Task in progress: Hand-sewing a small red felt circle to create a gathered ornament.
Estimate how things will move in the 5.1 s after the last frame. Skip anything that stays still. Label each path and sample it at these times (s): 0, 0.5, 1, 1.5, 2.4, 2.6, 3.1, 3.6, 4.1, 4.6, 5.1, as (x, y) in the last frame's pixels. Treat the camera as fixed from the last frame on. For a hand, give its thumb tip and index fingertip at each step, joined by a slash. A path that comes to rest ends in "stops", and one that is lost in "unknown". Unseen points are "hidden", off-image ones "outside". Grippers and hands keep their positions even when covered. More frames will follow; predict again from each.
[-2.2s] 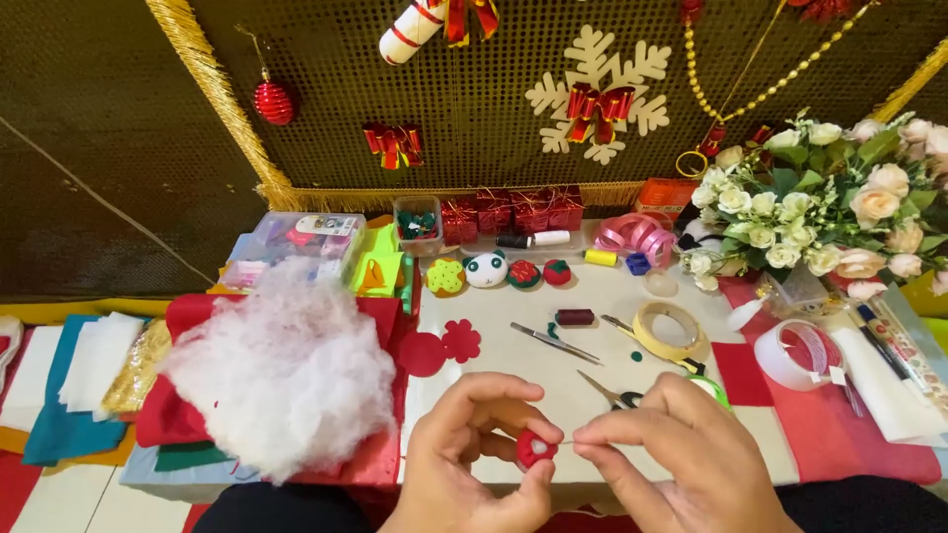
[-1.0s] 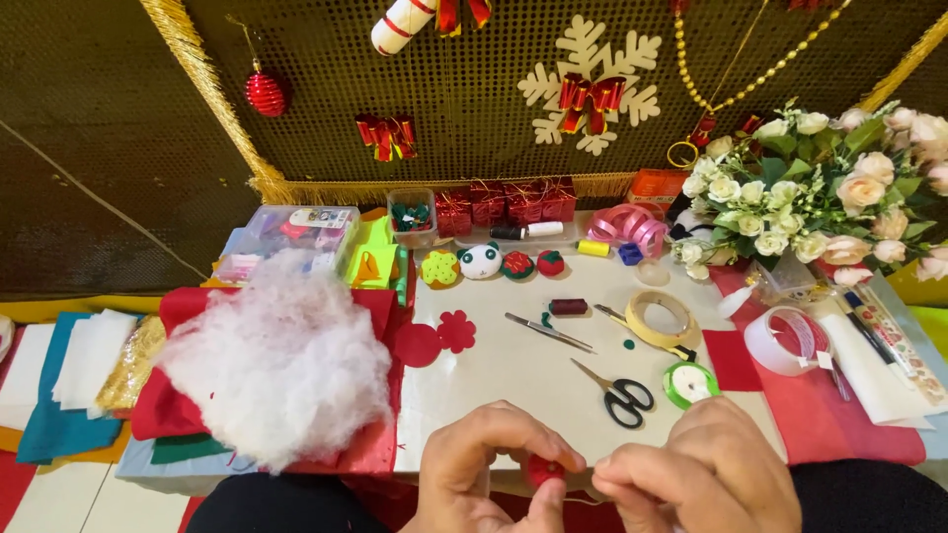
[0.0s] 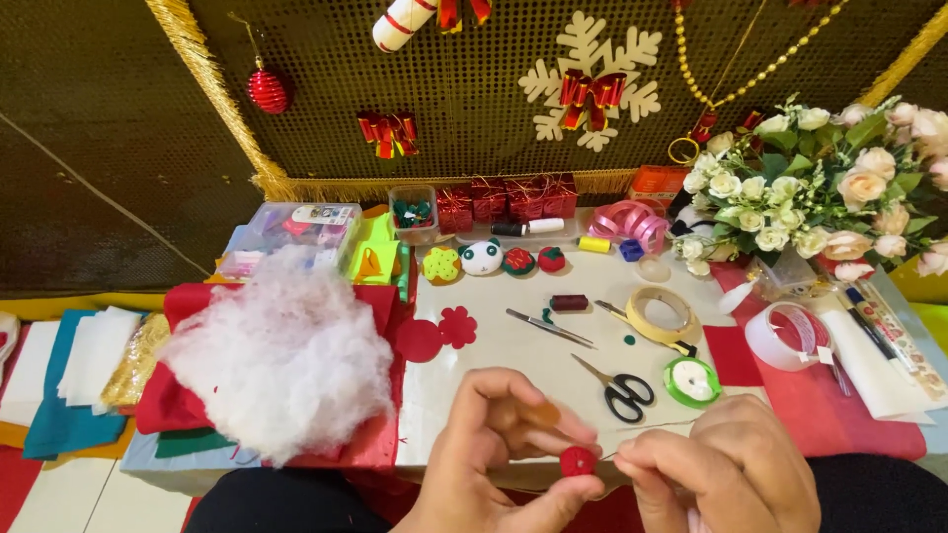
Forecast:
small red gathered felt ball: (578, 462) (586, 499) (580, 479) (573, 456) (550, 456) (545, 444) (551, 455) (544, 464) (504, 445) (456, 423) (483, 439)
sewing needle with thread: (607, 457) (610, 463) (596, 436) (582, 410) (566, 411) (565, 414) (569, 411) (575, 442) hidden hidden hidden
left hand: (597, 490)/(539, 411) (600, 526)/(607, 488) (590, 496)/(564, 424) (562, 450)/(568, 434) (547, 449)/(553, 435) (539, 434)/(554, 428) (547, 439)/(548, 436) (553, 465)/(549, 452) (529, 436)/(532, 439) (457, 428)/(453, 433) (477, 446)/(474, 448)
right hand: (623, 455)/(628, 435) (627, 453)/(628, 430) (622, 508)/(632, 487) (606, 388)/(604, 383) (587, 395)/(591, 389) (592, 399)/(595, 389) (591, 394)/(596, 390) (596, 436)/(601, 429) (562, 518)/(572, 505) (637, 465)/(618, 489) (733, 476)/(697, 477)

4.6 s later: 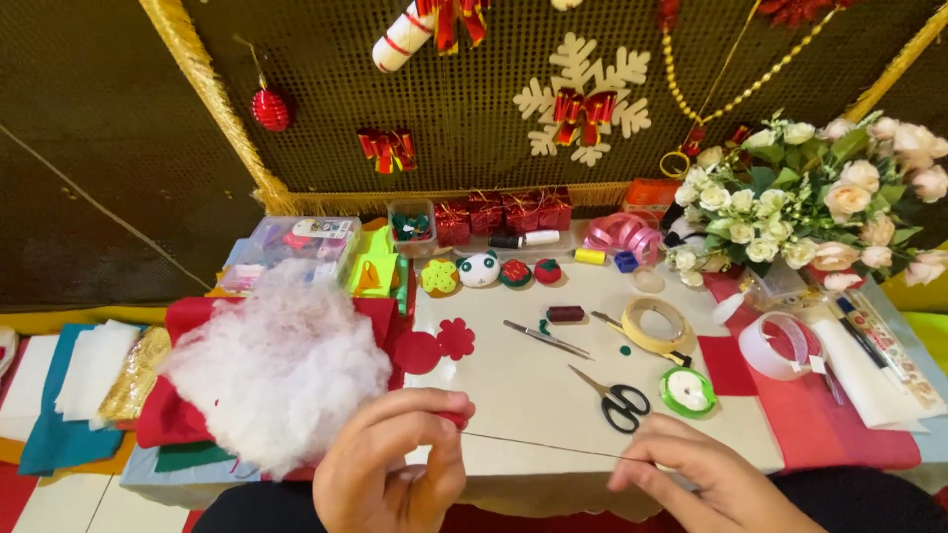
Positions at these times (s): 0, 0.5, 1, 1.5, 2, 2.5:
small red gathered felt ball: (452, 420) (477, 436) (597, 505) outside outside outside
sewing needle with thread: hidden hidden hidden outside (818, 530) outside
left hand: (452, 425)/(448, 430) (471, 442)/(468, 444) (575, 497)/(566, 488) outside outside outside
right hand: (630, 467)/(612, 491) (725, 478)/(690, 480) outside outside outside outside

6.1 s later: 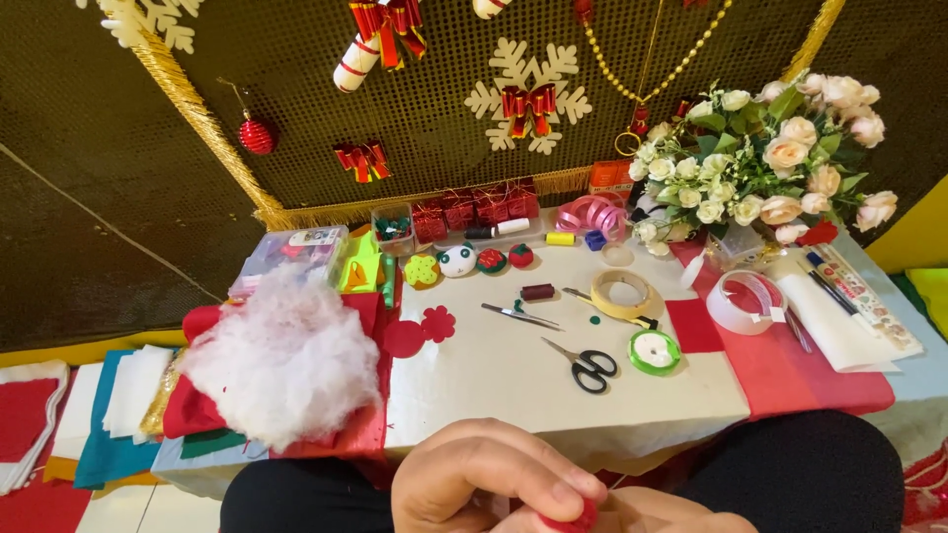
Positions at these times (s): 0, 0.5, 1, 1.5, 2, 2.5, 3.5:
small red gathered felt ball: (570, 517) (571, 511) (572, 500) (552, 461) (562, 447) (581, 440) (589, 468)
sewing needle with thread: hidden hidden hidden hidden hidden (599, 422) (605, 450)
left hand: (563, 504)/(576, 496) (570, 508)/(575, 484) (580, 507)/(570, 481) (573, 463)/(554, 453) (570, 453)/(562, 438) (590, 450)/(589, 429) (591, 479)/(595, 451)

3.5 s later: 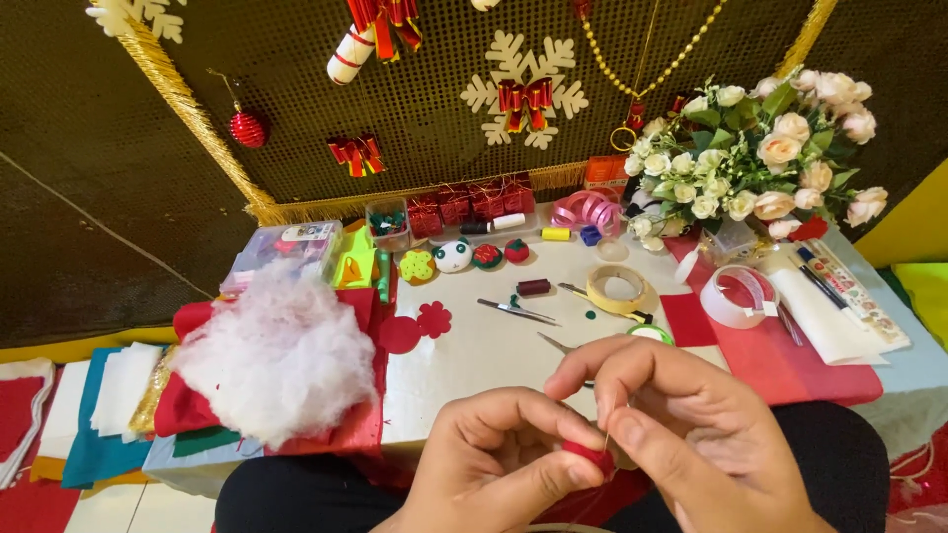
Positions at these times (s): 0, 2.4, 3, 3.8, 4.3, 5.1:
small red gathered felt ball: (590, 459) (567, 483) (577, 472) (579, 484) (547, 416) (550, 405)
sewing needle with thread: (607, 441) hidden (688, 524) (648, 499) (627, 486) hidden
left hand: (592, 470)/(596, 442) (548, 483)/(574, 447) (575, 501)/(587, 438) (580, 494)/(586, 456) (557, 422)/(578, 389) (519, 391)/(545, 351)
right hand: (617, 410)/(608, 430) (761, 441)/(840, 331) (596, 459)/(603, 470) (605, 484)/(593, 485) (580, 420)/(569, 413) (571, 396)/(571, 402)

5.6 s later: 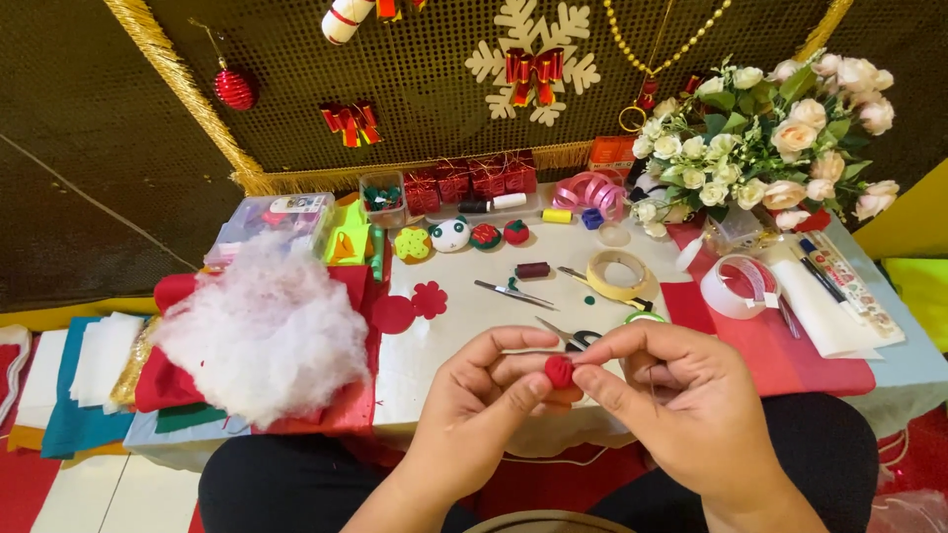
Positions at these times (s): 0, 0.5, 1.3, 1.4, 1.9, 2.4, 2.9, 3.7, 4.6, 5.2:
small red gathered felt ball: (558, 370) (550, 363) (549, 371) (545, 369) (546, 374) (565, 380) (553, 392) (552, 390) (562, 407) (560, 421)
sewing needle with thread: hidden (634, 400) hidden hidden hidden hidden (637, 437) hidden (665, 461) (639, 464)
left hand: (544, 378)/(555, 343) (548, 370)/(553, 348) (555, 411)/(550, 354) (548, 383)/(546, 352) (555, 394)/(526, 344) (570, 417)/(513, 311) (552, 404)/(556, 375) (563, 399)/(553, 364) (564, 417)/(564, 397) (572, 446)/(570, 402)
right hand: (581, 374)/(581, 372) (569, 373)/(571, 367) (571, 375)/(573, 368) (566, 381)/(569, 370) (567, 383)/(553, 354) (568, 395)/(573, 369) (561, 410)/(566, 368) (563, 390)/(564, 385) (579, 411)/(582, 413) (696, 459)/(627, 404)

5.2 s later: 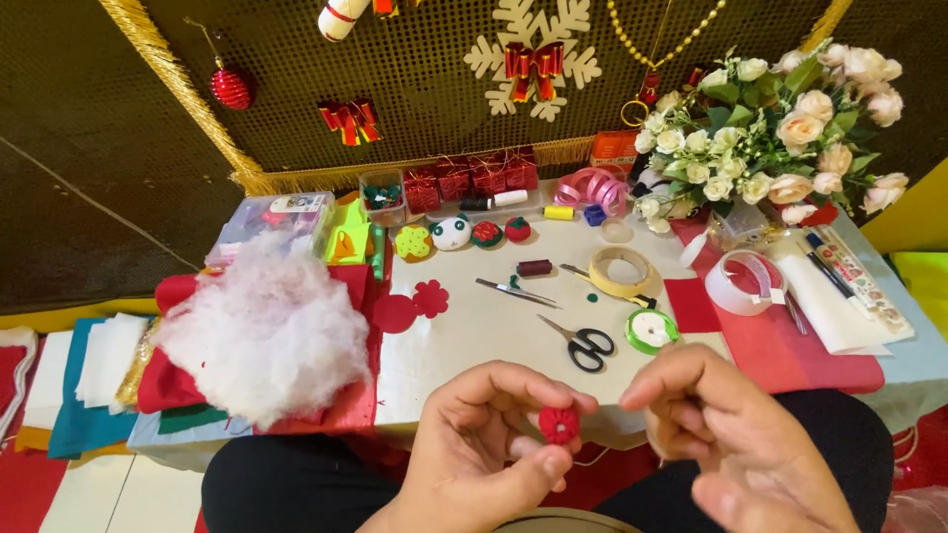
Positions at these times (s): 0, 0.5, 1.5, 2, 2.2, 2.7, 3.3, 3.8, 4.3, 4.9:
small red gathered felt ball: (558, 425) (575, 454) (575, 465) (575, 465) (574, 465) (579, 462) (578, 466) (572, 463) (575, 473) (571, 476)
sewing needle with thread: (639, 469) (615, 473) (614, 474) (616, 474) (615, 477) (619, 477) (602, 459) (602, 453) (605, 493) (592, 491)
left hand: (570, 450)/(569, 405) (585, 476)/(588, 432) (582, 487)/(598, 434) (586, 485)/(599, 431) (587, 483)/(599, 431) (592, 480)/(605, 431) (592, 480)/(606, 432) (586, 476)/(599, 427) (588, 497)/(598, 437) (579, 495)/(593, 440)
right hand: (697, 463)/(627, 406) (666, 469)/(729, 436) (657, 477)/(638, 447) (662, 501)/(632, 453) (657, 501)/(631, 457) (656, 495)/(630, 451) (641, 446)/(700, 405) (635, 438)/(677, 402) (637, 497)/(587, 463) (652, 522)/(618, 476)

